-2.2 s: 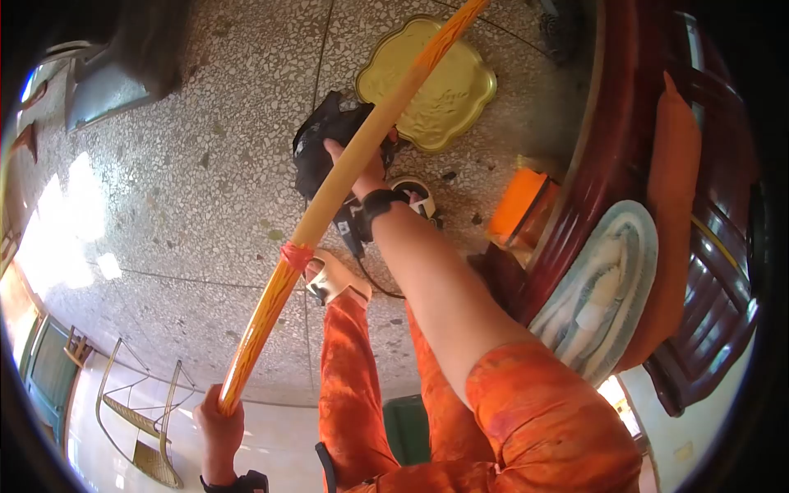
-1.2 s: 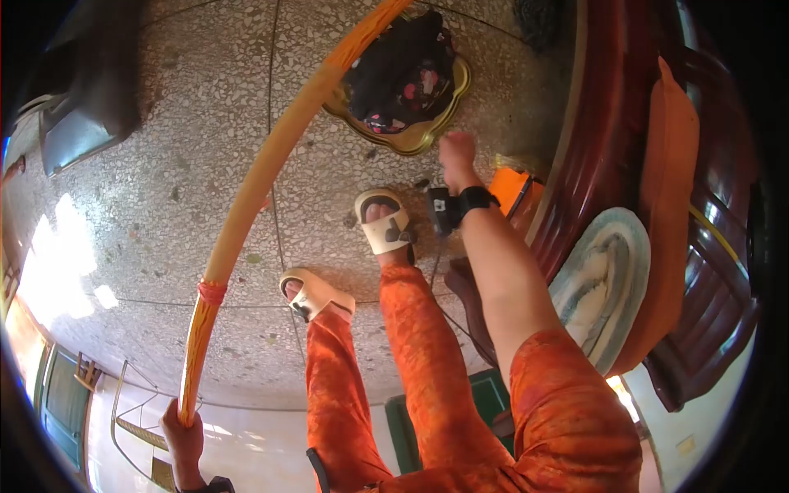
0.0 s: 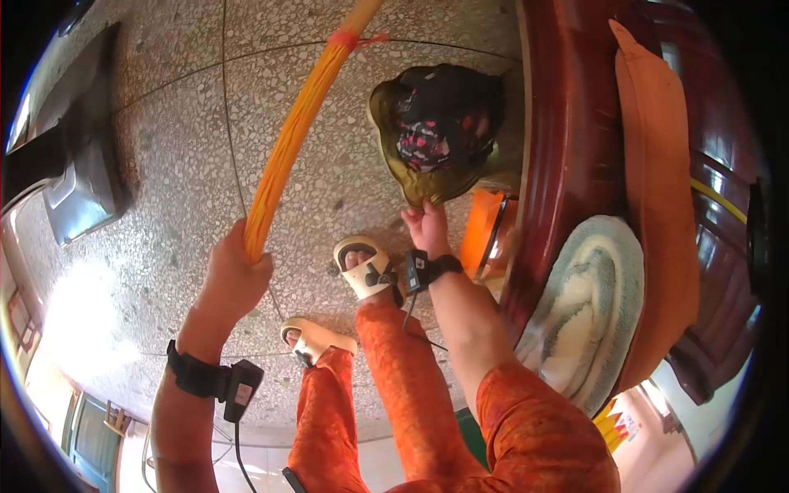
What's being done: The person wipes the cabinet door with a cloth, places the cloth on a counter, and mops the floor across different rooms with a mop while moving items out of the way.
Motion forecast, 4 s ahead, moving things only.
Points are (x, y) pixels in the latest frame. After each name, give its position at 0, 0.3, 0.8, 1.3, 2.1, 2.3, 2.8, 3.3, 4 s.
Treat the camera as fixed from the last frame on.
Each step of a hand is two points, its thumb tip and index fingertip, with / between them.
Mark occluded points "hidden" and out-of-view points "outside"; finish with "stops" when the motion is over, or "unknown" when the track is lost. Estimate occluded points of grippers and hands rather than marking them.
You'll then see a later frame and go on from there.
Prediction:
string mop with orange handle: (362, 15) (294, 103) (258, 247) (249, 364) (232, 353) (236, 352) (236, 354) (231, 358) (240, 363)
black floral bag: (446, 117) (435, 125) (462, 91) (484, 63) (505, 54) stops
gold scalloped tray: (436, 142) (425, 151) (455, 112) (478, 82) (502, 67) stops
orange box: (489, 233) (489, 233) (489, 233) (489, 233) (488, 235) (489, 232) (493, 209) (501, 194) (480, 168)
left hand: (255, 256)/(248, 235) (200, 362)/(196, 362) unknown
right hand: (426, 194)/(424, 188) (429, 209)/(426, 204) unknown

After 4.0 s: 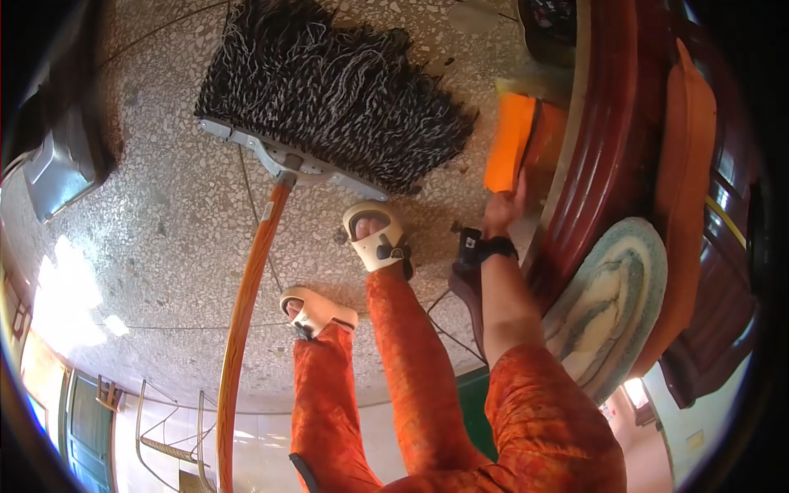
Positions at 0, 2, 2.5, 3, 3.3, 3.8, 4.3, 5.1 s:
string mop with orange handle: (235, 339) outside hidden outside outside outside (498, 490) outside
orange box: (520, 144) (543, 72) stops
right hand: (507, 179)/(526, 167) (378, 438)/(379, 431) outside outside outside (487, 480)/(489, 475) (479, 467)/(489, 461) outside/(398, 492)

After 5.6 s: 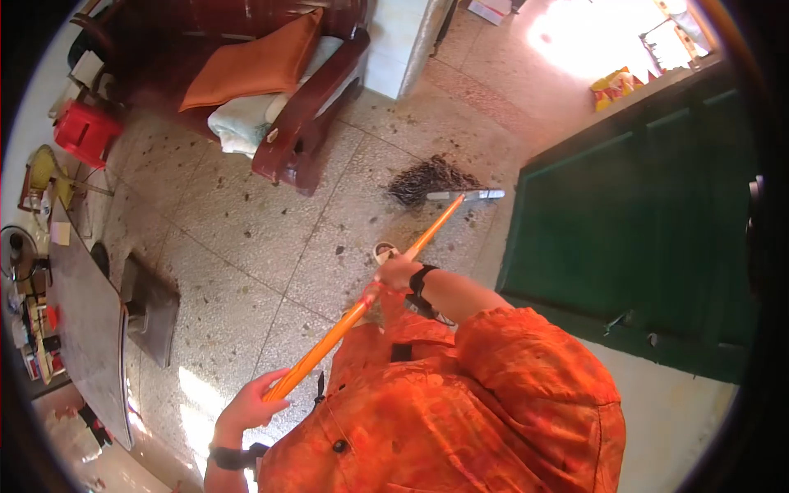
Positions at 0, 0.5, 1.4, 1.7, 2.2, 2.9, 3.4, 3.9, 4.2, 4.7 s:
string mop with orange handle: (392, 272) (479, 144) (335, 284) (246, 374) (167, 438) (222, 336) (195, 321) (139, 351) (154, 368) (175, 314)
left hand: (288, 406)/(287, 371) (404, 241)/(403, 212) (243, 419)/(243, 392) outside/(180, 485) unknown
right hand: (389, 283)/(386, 281) (464, 165)/(463, 164) (319, 315)/(317, 307) (248, 407)/(246, 398) (188, 467)/(192, 455) (248, 331)/(255, 326) (229, 330)/(234, 323) (154, 372)/(153, 371) (161, 390)/(161, 389) (191, 328)/(190, 323)

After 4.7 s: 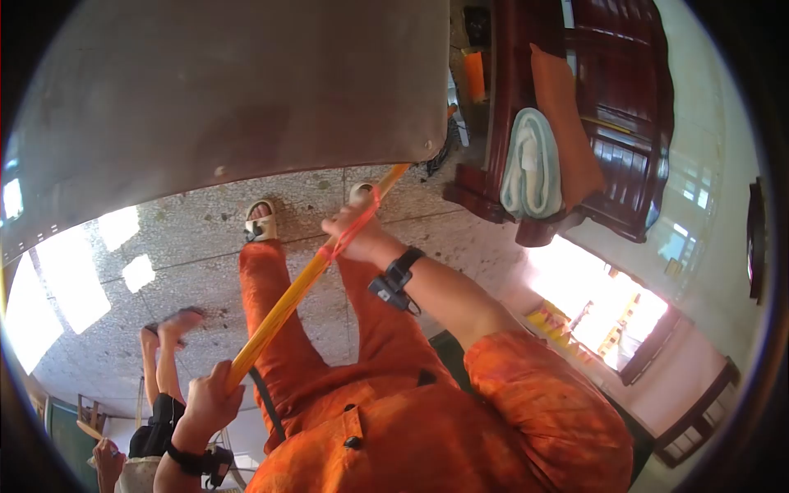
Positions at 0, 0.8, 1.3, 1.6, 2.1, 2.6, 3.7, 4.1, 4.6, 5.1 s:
string mop with orange handle: (360, 219) (438, 180) (390, 211) (329, 268) (349, 242) (366, 205) (442, 160) (428, 164) (408, 168) (426, 188)
left hand: (241, 387)/(231, 367) (382, 315)/(370, 301) (287, 390)/(277, 379) (216, 449)/(212, 452) (221, 418)/(217, 418) (233, 356)/(229, 351) (352, 178)/(355, 173) (312, 176)/(314, 173) (249, 223)/(249, 221) (222, 344)/(235, 311)
right hand: (332, 239)/(336, 231) (424, 198)/(423, 194) (354, 249)/(360, 240) (284, 325)/(290, 322) (302, 303)/(307, 297) (326, 244)/(330, 240) (428, 157)/(428, 160) (402, 169)/(403, 168) (379, 179)/(383, 176) (378, 206)/(380, 201)

